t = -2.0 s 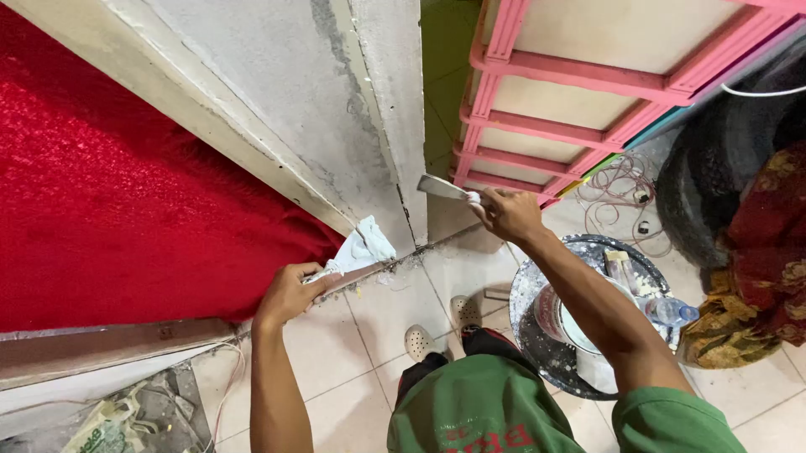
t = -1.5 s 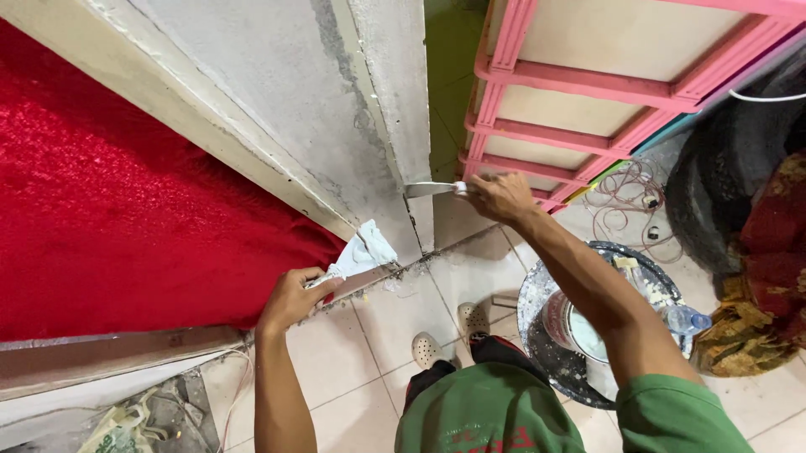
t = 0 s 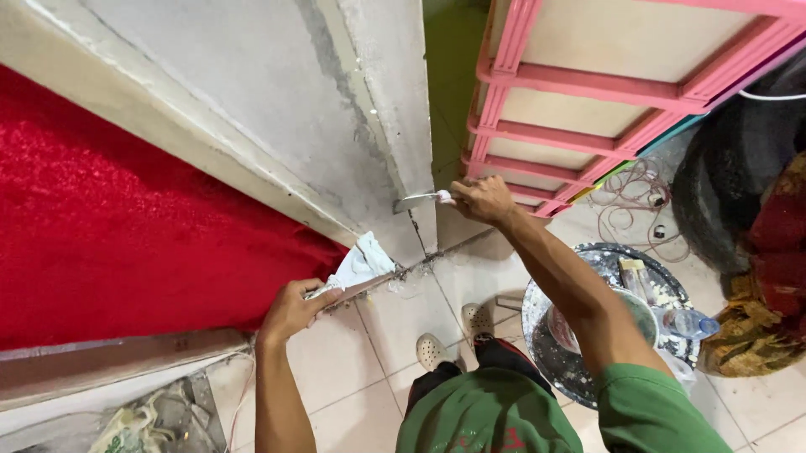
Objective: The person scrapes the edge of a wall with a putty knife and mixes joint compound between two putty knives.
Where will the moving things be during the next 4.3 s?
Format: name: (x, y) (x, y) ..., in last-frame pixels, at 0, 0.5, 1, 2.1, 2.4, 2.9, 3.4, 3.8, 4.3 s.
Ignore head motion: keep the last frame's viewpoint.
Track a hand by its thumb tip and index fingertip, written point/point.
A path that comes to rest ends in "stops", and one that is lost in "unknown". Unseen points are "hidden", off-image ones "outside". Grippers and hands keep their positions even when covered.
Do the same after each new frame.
putty knife with white compound-coated handle: (351, 272) (353, 268) (342, 277) (358, 260) stops
putty knife with dark handle: (432, 196) (435, 207) (424, 197) (434, 195) (489, 208) (451, 203) (437, 192) (471, 198) (486, 200)
left hand: (340, 291)/(333, 301) (339, 287)/(333, 298) (331, 299)/(325, 311) (349, 279)/(342, 288) (352, 280)/(345, 291) (353, 282)/(348, 284) (347, 279)/(336, 292) (350, 283)/(339, 294) (354, 279)/(347, 290)
right hand: (447, 201)/(458, 193) (455, 209)/(466, 200) (436, 202)/(449, 191) (449, 199)/(461, 190) (496, 216)/(510, 209) (464, 212)/(476, 205) (453, 200)/(467, 197) (485, 207)/(497, 205) (496, 210)/(506, 203)

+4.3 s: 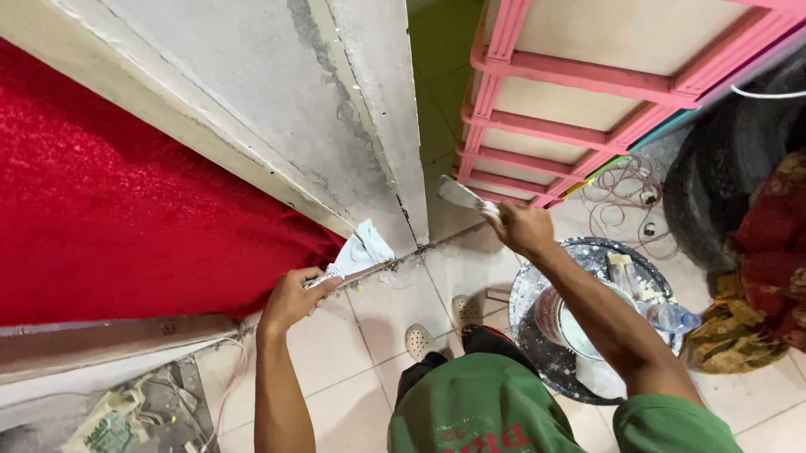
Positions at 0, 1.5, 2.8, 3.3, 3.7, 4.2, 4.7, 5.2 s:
putty knife with white compound-coated handle: (349, 259) (336, 275) (346, 258) (345, 262) (345, 262) (344, 258) stops
putty knife with dark handle: (476, 203) (457, 219) (425, 206) (432, 200) (450, 202) (448, 196) (436, 197) (433, 192)
left hand: (339, 279)/(331, 290) (327, 296)/(320, 305) (338, 279)/(330, 291) (337, 284)/(327, 296) (337, 283)/(330, 293) (335, 280)/(330, 289) (334, 280)/(326, 294) (329, 283)/(321, 295)
right hand: (486, 213)/(496, 205) (475, 226)/(486, 224) (444, 211)/(447, 204) (448, 211)/(456, 204) (464, 212)/(472, 208) (464, 207)/(470, 203) (453, 210)/(461, 209) (448, 203)/(458, 200)

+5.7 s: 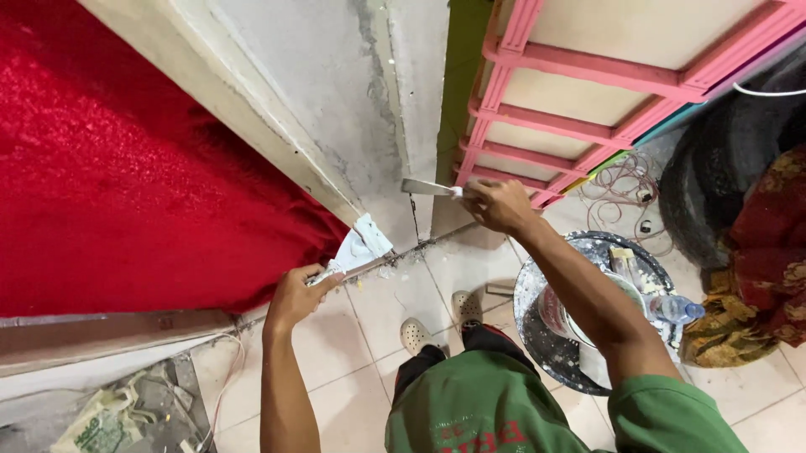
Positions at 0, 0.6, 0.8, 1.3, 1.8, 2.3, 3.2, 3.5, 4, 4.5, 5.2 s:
putty knife with dark handle: (442, 190) (455, 188) (434, 185) (442, 192) (457, 202) (439, 202) (424, 191) (468, 199) (434, 200) (447, 199) (430, 203)
left hand: (341, 275)/(334, 288) (349, 271)/(340, 280) (350, 271)/(342, 278) (347, 269)/(338, 279) (348, 271)/(338, 282) (340, 269)/(332, 279) (340, 269)/(330, 280) (342, 269)/(334, 279) (347, 275)/(339, 283) (349, 272)/(338, 284) (352, 273)/(343, 272)
right hand: (463, 200)/(468, 194) (469, 199)/(478, 195) (452, 196)/(457, 187) (458, 203)/(466, 198) (469, 212)/(476, 209) (452, 217)/(461, 213) (439, 206)/(449, 201) (476, 214)/(484, 214) (450, 211)/(456, 202) (464, 207)/(470, 198) (448, 206)/(456, 200)

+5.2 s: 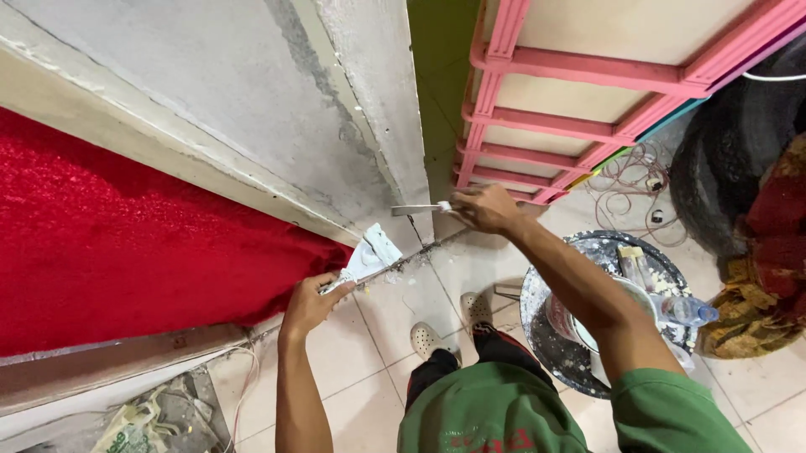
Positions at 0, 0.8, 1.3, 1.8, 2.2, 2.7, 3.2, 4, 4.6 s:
putty knife with dark handle: (431, 208) (443, 194) (444, 202) (429, 240) (427, 239) (425, 240) (442, 206) (429, 225) (432, 252)
left hand: (352, 284)/(344, 282) (347, 280)/(340, 291) (347, 277)/(340, 283) (352, 281)/(341, 282) (352, 284)/(340, 282) (340, 289)/(337, 293) (334, 289)/(334, 292) (341, 292)/(332, 297) (338, 285)/(329, 294)
right hand: (449, 211)/(457, 204) (461, 202)/(470, 197) (462, 214)/(475, 207) (449, 240)/(467, 233) (432, 239)/(454, 218) (450, 241)/(458, 225) (476, 221)/(475, 199) (457, 225)/(455, 209) (465, 257)/(454, 243)

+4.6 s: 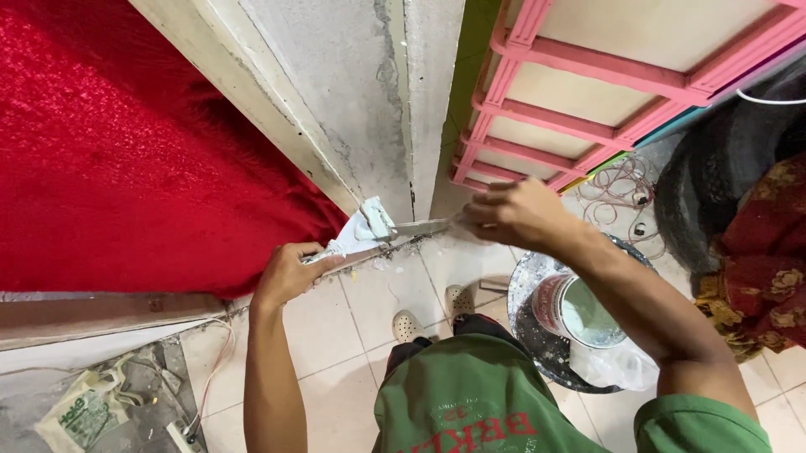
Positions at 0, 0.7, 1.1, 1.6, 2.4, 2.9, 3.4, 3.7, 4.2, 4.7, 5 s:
putty knife with white compound-coated handle: (351, 237) (349, 237) (350, 234) (356, 236) (322, 226) (353, 241) stops
putty knife with dark handle: (440, 225) (437, 222) (435, 214) (434, 197) (431, 238) (454, 178) (421, 201) (435, 229) (450, 194) (425, 223) (442, 227)
left hand: (340, 257)/(329, 266) (338, 258)/(327, 267) (337, 257)/(327, 267) (339, 256)/(336, 266) (309, 251)/(311, 255) (338, 264)/(325, 267) (344, 252)/(332, 255) (338, 254)/(327, 262) (336, 257)/(327, 268) stops
right hand: (472, 231)/(462, 217) (468, 225)/(460, 214) (458, 216)/(457, 204) (451, 207)/(445, 201) (446, 248)/(446, 229) (479, 186)/(481, 179) (444, 209)/(454, 204) (461, 235)/(452, 223) (474, 210)/(479, 198) (446, 241)/(449, 216) (466, 243)/(463, 220)

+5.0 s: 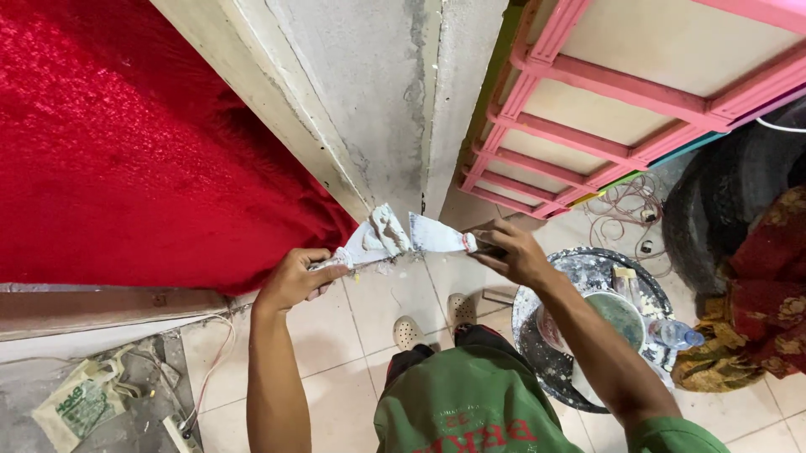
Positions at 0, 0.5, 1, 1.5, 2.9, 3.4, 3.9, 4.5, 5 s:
putty knife with white compound-coated handle: (363, 247) (364, 233) (364, 241) (357, 240) (359, 247) (373, 247) (360, 238) (353, 232) (334, 232)
putty knife with dark handle: (453, 240) (451, 211) (445, 217) (466, 233) (439, 241) (464, 214) (450, 245) (474, 225) (528, 152)
left hand: (346, 269)/(338, 277) (351, 256)/(343, 263) (355, 261)/(349, 263) (344, 263)/(340, 271) (344, 272)/(342, 277) (360, 269)/(352, 269) (350, 262)/(342, 270) (338, 258)/(336, 268) (317, 258)/(314, 267)
right hand: (477, 258)/(476, 235) (482, 231)/(484, 211) (476, 242)/(469, 216) (504, 242)/(502, 244) (463, 261)/(465, 242) (486, 241)/(493, 225) (477, 275)/(479, 253) (509, 239)/(509, 263) (558, 191)/(524, 196)

